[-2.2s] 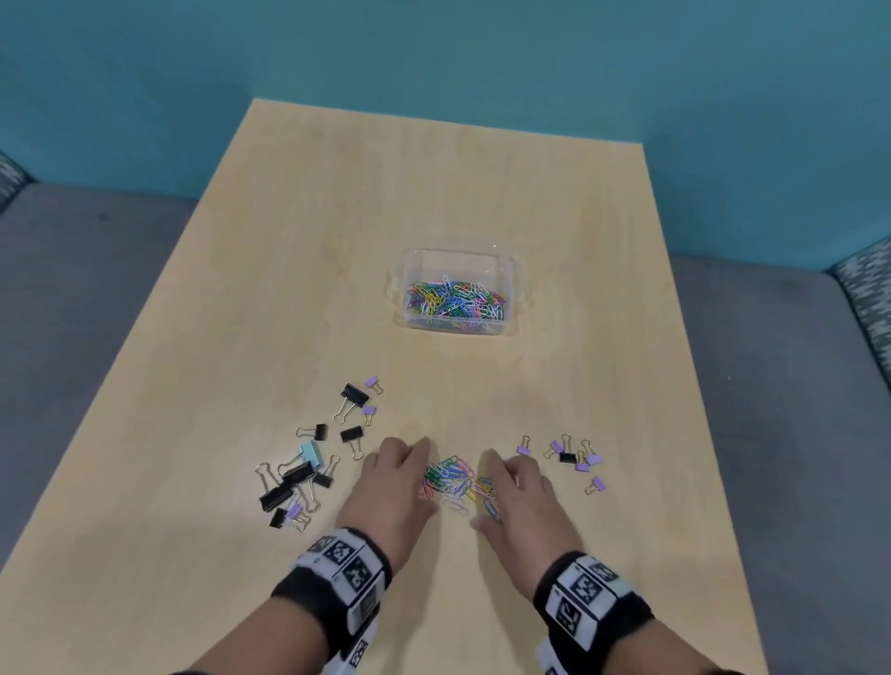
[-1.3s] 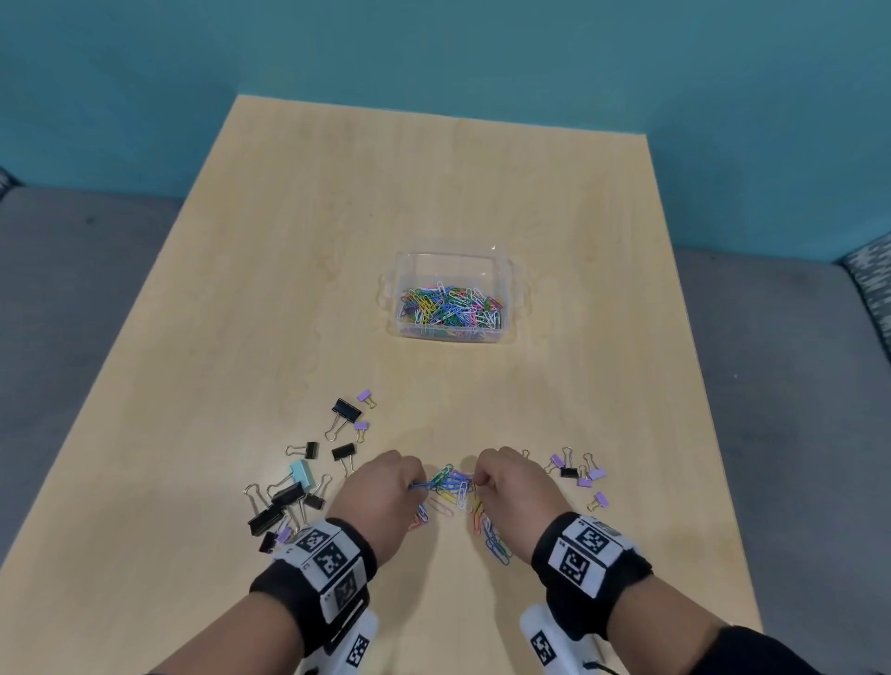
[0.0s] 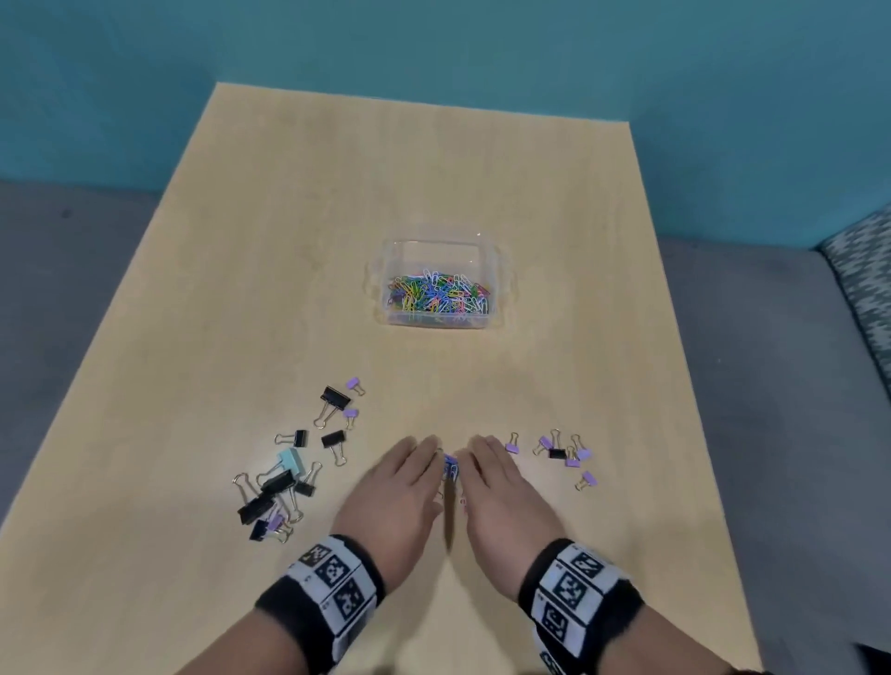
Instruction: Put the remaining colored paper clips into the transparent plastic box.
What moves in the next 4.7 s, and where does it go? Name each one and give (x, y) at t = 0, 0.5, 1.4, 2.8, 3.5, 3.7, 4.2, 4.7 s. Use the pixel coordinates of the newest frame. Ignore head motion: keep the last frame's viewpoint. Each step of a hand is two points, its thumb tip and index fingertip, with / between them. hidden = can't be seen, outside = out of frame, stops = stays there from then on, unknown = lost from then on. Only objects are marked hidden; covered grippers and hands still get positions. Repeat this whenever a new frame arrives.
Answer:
colored paper clips: (451, 470) (446, 495) (444, 480) (450, 482) (444, 487) (443, 474) (438, 476) (448, 493)
left hand: (431, 510)/(438, 459) (400, 539)/(399, 473) (424, 472)/(416, 477) (394, 539)/(419, 475) (419, 498)/(428, 468) (413, 481)/(428, 476) (422, 473)/(410, 478) (419, 353)/(403, 355)
right hand: (483, 527)/(469, 466) (489, 556)/(490, 481) (480, 481)/(467, 481) (499, 529)/(474, 470) (462, 503)/(453, 472) (474, 493)/(452, 479) (482, 482)/(464, 481) (470, 371)/(478, 377)

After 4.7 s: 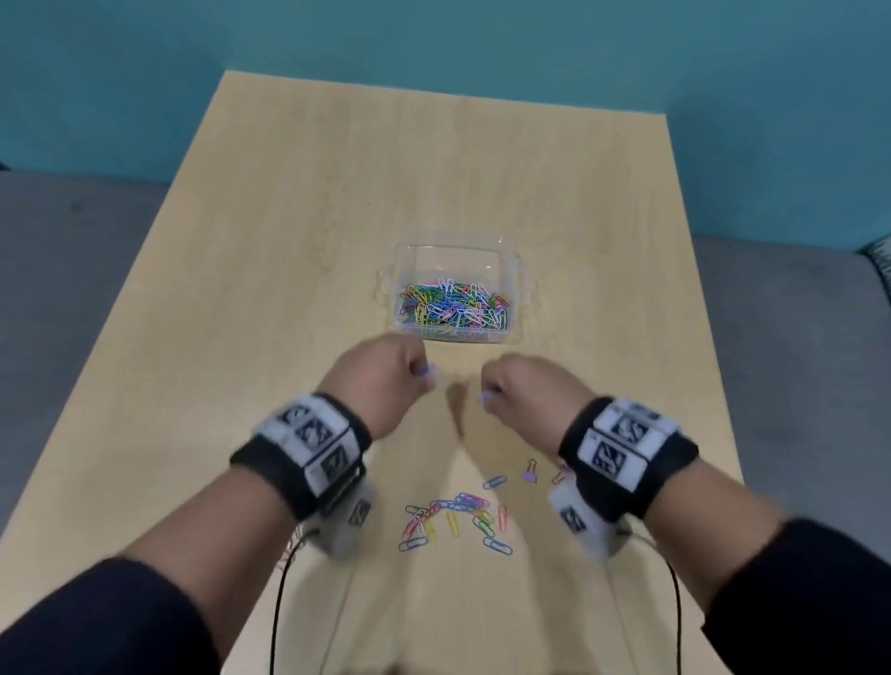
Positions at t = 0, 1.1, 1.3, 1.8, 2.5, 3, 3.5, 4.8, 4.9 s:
left hand: (432, 376)/(414, 377) (410, 570)/(420, 517) (422, 545)/(433, 488) (424, 507)/(432, 507) (427, 500)/(432, 502) (443, 285)/(438, 260) (433, 548)/(445, 500) (420, 526)/(427, 520) (415, 525)/(422, 520)
right hand: (487, 397)/(495, 404) (514, 580)/(498, 516) (482, 565)/(478, 497) (495, 522)/(475, 515) (488, 512)/(472, 505) (483, 277)/(489, 264) (493, 596)/(489, 524) (509, 543)/(481, 520) (511, 546)/(482, 525)

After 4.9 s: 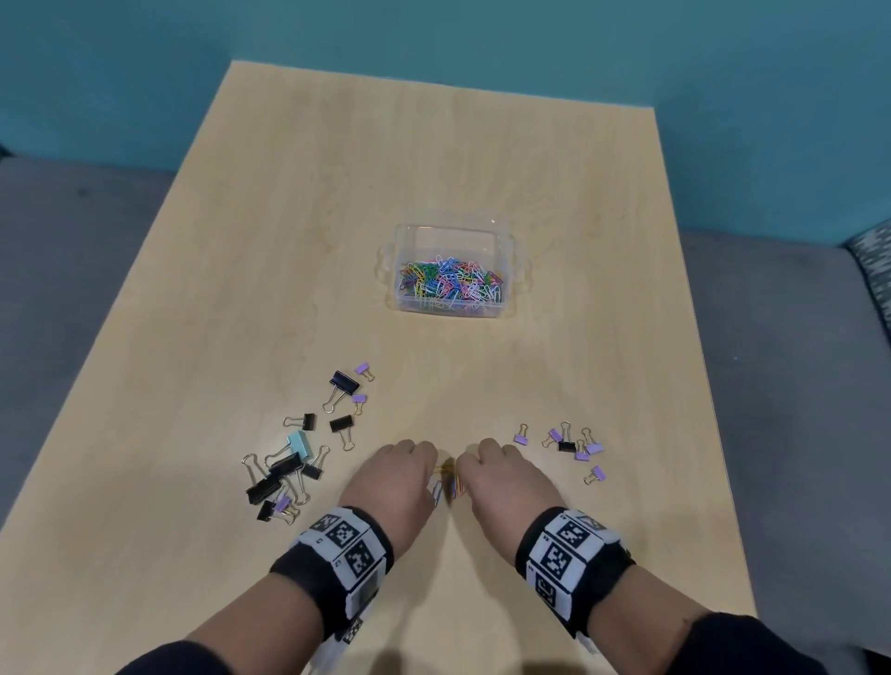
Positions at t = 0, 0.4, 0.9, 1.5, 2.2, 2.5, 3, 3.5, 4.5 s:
left hand: (413, 481)/(420, 474) (412, 364)/(411, 357) (404, 359)/(414, 334) (431, 483)/(419, 460) (417, 494)/(434, 477) (439, 485)/(441, 451) (431, 469)/(434, 456) (425, 466)/(433, 458) (421, 457)/(428, 450)
right hand: (503, 501)/(476, 482) (503, 360)/(501, 343) (505, 353)/(503, 324) (486, 499)/(473, 468) (505, 504)/(483, 484) (494, 490)/(478, 475) (478, 477)/(486, 474) (486, 478)/(479, 469) (494, 454)/(488, 452)

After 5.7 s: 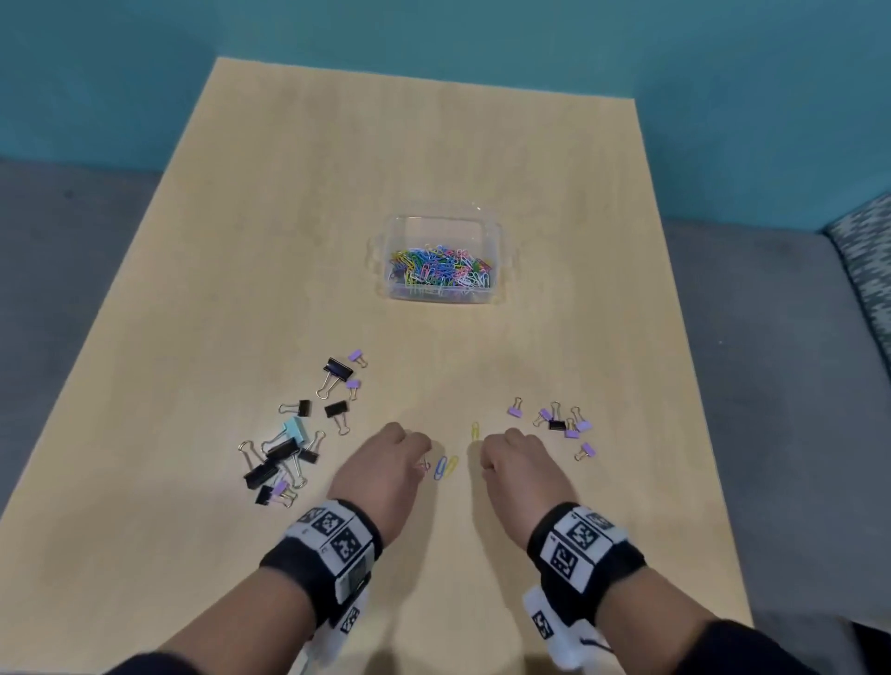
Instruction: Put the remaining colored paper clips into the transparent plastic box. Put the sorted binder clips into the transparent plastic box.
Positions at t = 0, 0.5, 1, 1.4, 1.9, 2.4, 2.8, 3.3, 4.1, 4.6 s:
colored paper clips: (444, 466) (444, 466) (444, 466) (444, 466) (435, 468) (426, 469) (418, 471) (405, 341) hidden hidden
left hand: (420, 462)/(427, 447) (412, 455)/(405, 455) (405, 481)/(420, 475) (407, 481)/(423, 477) (429, 459)/(442, 462) (420, 472)/(436, 466) (401, 476)/(404, 475) (400, 349)/(391, 346) (283, 363)/(283, 350) (350, 367)/(335, 361)
right hand: (505, 469)/(493, 475) (496, 438)/(494, 437) (506, 472)/(492, 474) (501, 482)/(483, 483) (484, 479)/(489, 476) (485, 480)/(452, 468) (495, 487)/(469, 481) (498, 356)/(500, 349) (573, 444)/(589, 441) (583, 462)/(579, 453)

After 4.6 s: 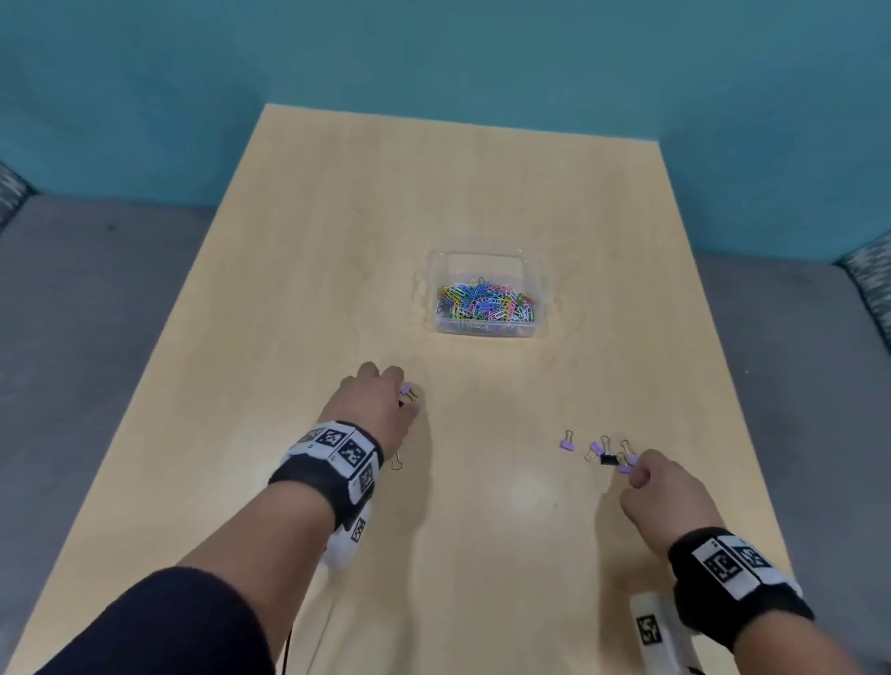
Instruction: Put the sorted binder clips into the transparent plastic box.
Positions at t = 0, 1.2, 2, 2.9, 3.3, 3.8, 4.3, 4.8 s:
black binder clip: (395, 461) (395, 461) (395, 461) (395, 461) (395, 461) (406, 410) (416, 366) (500, 257)
small black binder clip: (608, 459) (608, 459) (608, 459) (608, 459) (604, 446) (602, 380) (483, 259) (502, 266)
small purple binder clips: (628, 465) (633, 458) (628, 465) (665, 450) hidden hidden hidden hidden
left hand: (407, 401)/(392, 395) (421, 387)/(416, 381) (414, 420)/(401, 404) (390, 393)/(391, 395) (392, 424)/(382, 444) (420, 434)/(398, 437) (427, 334)/(409, 347) (518, 234)/(498, 235)
right hand: (643, 499)/(638, 489) (643, 459)/(648, 452) (642, 448)/(656, 457) (660, 411)/(668, 430) (620, 447)/(614, 433) (607, 382)/(615, 378) (494, 253)/(495, 239) (608, 439)/(597, 412)

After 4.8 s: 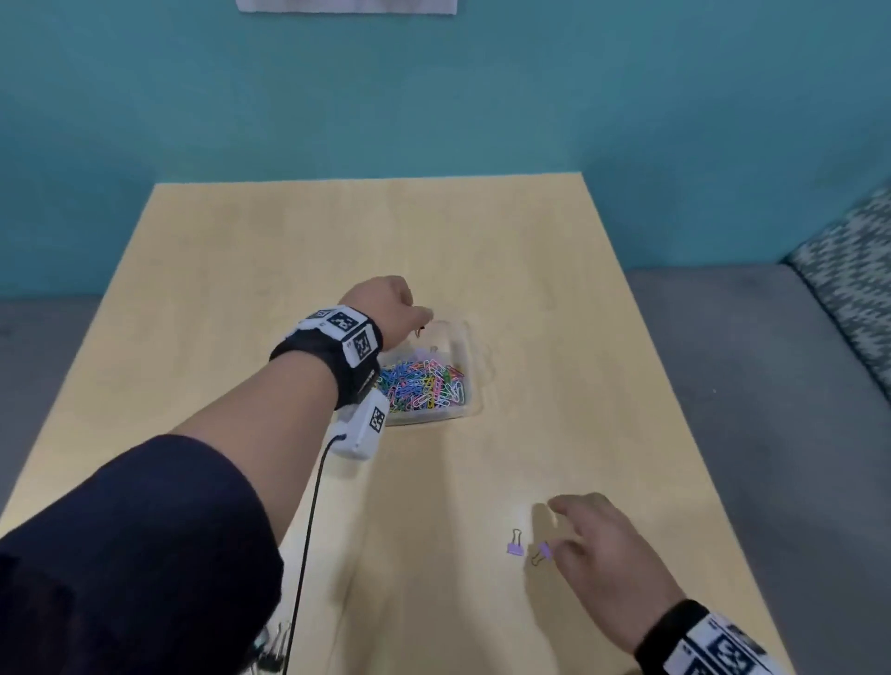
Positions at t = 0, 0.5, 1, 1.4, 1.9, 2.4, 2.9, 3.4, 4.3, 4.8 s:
black binder clip: (419, 330) (386, 332) stops
small black binder clip: hidden (257, 598) (270, 598) (205, 581) hidden hidden hidden hidden hidden hidden
teal binder clip: (258, 630) (258, 630) (258, 630) (258, 630) (273, 637) (263, 629) (195, 591) hidden hidden hidden
large black binder clip: outside outside outside outside outside outside outside outside (244, 665) (312, 595)
large black binder clip: hidden outside outside outside outside outside outside outside (230, 672) (218, 601)
small black binder clip: outside outside outside outside outside outside (274, 623) hidden hidden hidden
small purple binder clip: (515, 547) (515, 547) (515, 547) (497, 569) (471, 598) (442, 632) hidden hidden hidden hidden
small black binder clip: (424, 339) (446, 344) stops
left hand: (429, 310)/(407, 312) (251, 537)/(240, 536) (259, 588)/(259, 586) (218, 582)/(232, 573) (280, 658)/(259, 620) (277, 650)/(247, 617) (165, 588)/(200, 584) outside outside (190, 611)/(177, 609)
right hand: (557, 545)/(542, 509) (559, 569)/(551, 573) (564, 570)/(546, 558) (500, 545)/(523, 543) (514, 550)/(500, 544) (416, 624)/(397, 604) (267, 627)/(302, 601) (313, 606)/(296, 590) (245, 669)/(267, 633) (303, 598)/(328, 565)

